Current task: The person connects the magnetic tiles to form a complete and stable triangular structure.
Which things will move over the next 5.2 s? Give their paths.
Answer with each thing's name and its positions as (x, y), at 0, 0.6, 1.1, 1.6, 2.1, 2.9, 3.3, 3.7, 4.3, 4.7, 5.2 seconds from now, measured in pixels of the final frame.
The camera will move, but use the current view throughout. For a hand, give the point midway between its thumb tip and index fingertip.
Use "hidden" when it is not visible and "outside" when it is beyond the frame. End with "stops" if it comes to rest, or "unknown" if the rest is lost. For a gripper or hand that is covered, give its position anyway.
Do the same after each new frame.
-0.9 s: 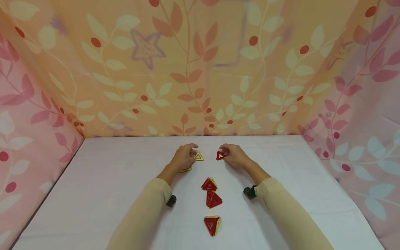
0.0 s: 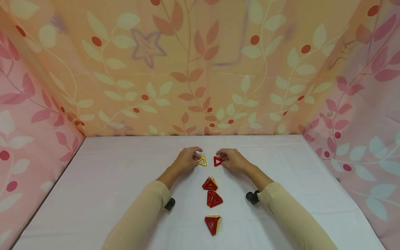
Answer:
left hand: (200, 158) (203, 160) (204, 161) (204, 159) (204, 159) (204, 159) (204, 159) (196, 156) (182, 163) (185, 163) (190, 163)
right hand: (218, 160) (216, 162) (215, 162) (214, 163) (213, 162) (209, 164) stops

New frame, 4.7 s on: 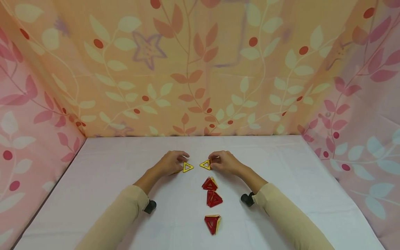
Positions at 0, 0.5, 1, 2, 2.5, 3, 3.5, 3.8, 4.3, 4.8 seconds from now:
yellow triangular magnetic tile: (188, 167) (191, 165) (193, 162) (197, 160) (199, 160) (201, 160) stops
left hand: (185, 164) (190, 164) (192, 160) (196, 157) (196, 156) (198, 156) (198, 155) (199, 154) (198, 154) (202, 154)

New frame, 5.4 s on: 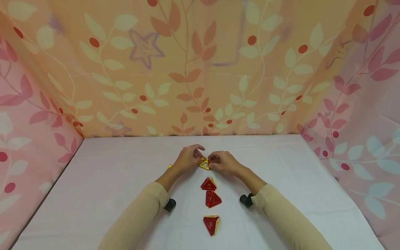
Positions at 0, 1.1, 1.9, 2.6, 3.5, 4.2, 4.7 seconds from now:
left hand: (203, 156) (204, 158) (201, 161) (202, 161) (199, 159) (173, 162) (168, 168)

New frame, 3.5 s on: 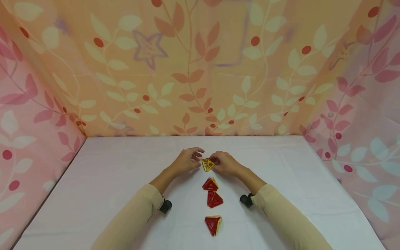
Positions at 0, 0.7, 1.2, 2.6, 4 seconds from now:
yellow triangular magnetic tile: (173, 168) (173, 168) (173, 168) (191, 166) (200, 166)
left hand: (201, 159) (175, 162) (170, 168) (190, 165) (198, 165)

